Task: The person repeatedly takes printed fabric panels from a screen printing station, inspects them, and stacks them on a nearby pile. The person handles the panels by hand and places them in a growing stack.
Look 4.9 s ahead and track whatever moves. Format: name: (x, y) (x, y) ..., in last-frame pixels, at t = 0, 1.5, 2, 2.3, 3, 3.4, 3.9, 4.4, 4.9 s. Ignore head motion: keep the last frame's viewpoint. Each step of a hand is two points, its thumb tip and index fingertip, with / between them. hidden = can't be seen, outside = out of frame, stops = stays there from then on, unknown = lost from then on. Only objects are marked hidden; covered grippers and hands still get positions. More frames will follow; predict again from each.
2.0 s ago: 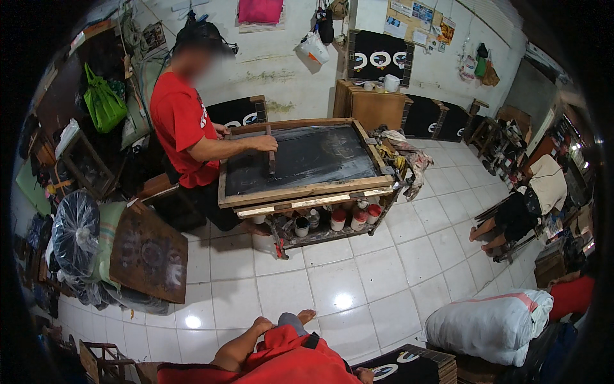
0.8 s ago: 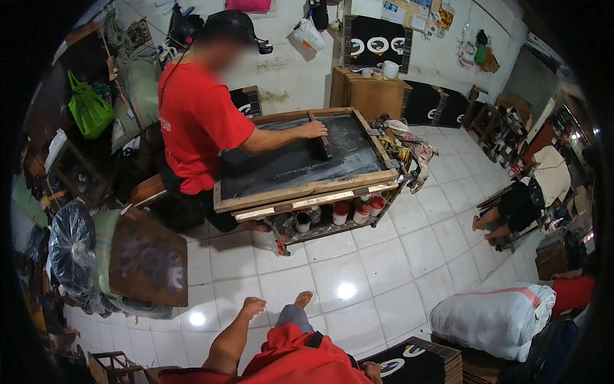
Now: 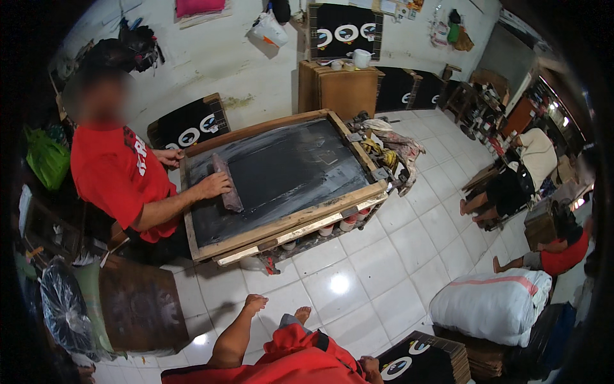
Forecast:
black cat-print fabric panel on board: hidden (280, 185) (352, 304) (411, 371) outside outside outside outside outside
left hand: (267, 300)/(266, 300) (183, 257)/(183, 257) (275, 235)/(272, 222) (466, 239)/(456, 211) outside outside outside outside outside
right hand: (363, 358)/(360, 357) (313, 242)/(316, 232) outside/(357, 381) outside outside outside outside outside outside

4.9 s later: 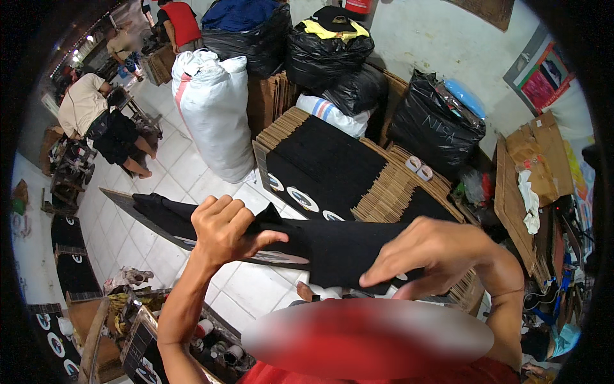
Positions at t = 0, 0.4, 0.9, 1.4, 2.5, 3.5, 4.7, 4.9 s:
black cat-print fabric panel on board: (291, 246) (286, 248) (290, 244) (317, 243) (308, 220) (300, 213) (294, 209) (294, 209)
left hand: (282, 236)/(239, 231) (291, 243)/(255, 234) (270, 296)/(252, 282) (279, 342)/(272, 344) (304, 353)/(303, 356) (301, 351)/(300, 354) (291, 354)/(294, 355) (283, 346)/(284, 346)
right hand: (393, 293)/(377, 268) (316, 251)/(310, 239) (314, 259)/(311, 252) (328, 238)/(329, 232) (306, 207)/(308, 202) (303, 205)/(306, 199) (377, 297)/(381, 297) (357, 269)/(359, 269)

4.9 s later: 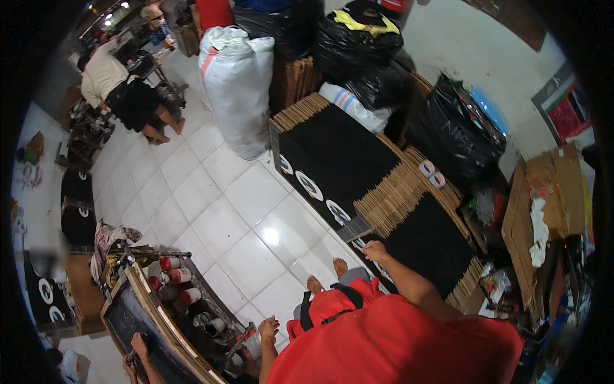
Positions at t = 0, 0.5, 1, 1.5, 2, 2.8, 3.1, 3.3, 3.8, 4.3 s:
left hand: (273, 318)/(274, 318) (297, 315)/(299, 318) (322, 316)/(323, 322) (320, 317)/(323, 322) (318, 318)/(321, 323) (320, 326)/(323, 330) (307, 328)/(310, 333) (286, 332)/(291, 334) (278, 335)/(283, 338) (285, 331)/(290, 335)
right hand: (361, 251)/(363, 253) (375, 252)/(378, 252) (350, 218)/(350, 220) (359, 232)/(358, 233) (349, 230)/(349, 231) (342, 236)/(343, 237) (341, 238)/(341, 237) (328, 244)/(332, 243) (308, 254)/(309, 255) (317, 244)/(319, 247)

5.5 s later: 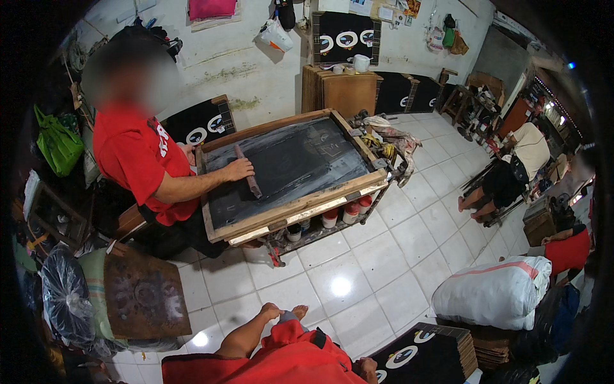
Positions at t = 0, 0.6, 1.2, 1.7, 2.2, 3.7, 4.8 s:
black cat-print fabric panel on board: hidden hidden hidden hidden (286, 205) (427, 373) outside
left hand: (284, 312)/(278, 315) (274, 307)/(270, 310) (272, 293)/(268, 296) (245, 255)/(238, 255) (220, 235)/(223, 238) (518, 212)/(482, 193) outside
right hand: (362, 359)/(359, 358) (362, 357)/(360, 356) (359, 351)/(358, 350) (361, 340)/(359, 340) (306, 210)/(305, 213) outside outside

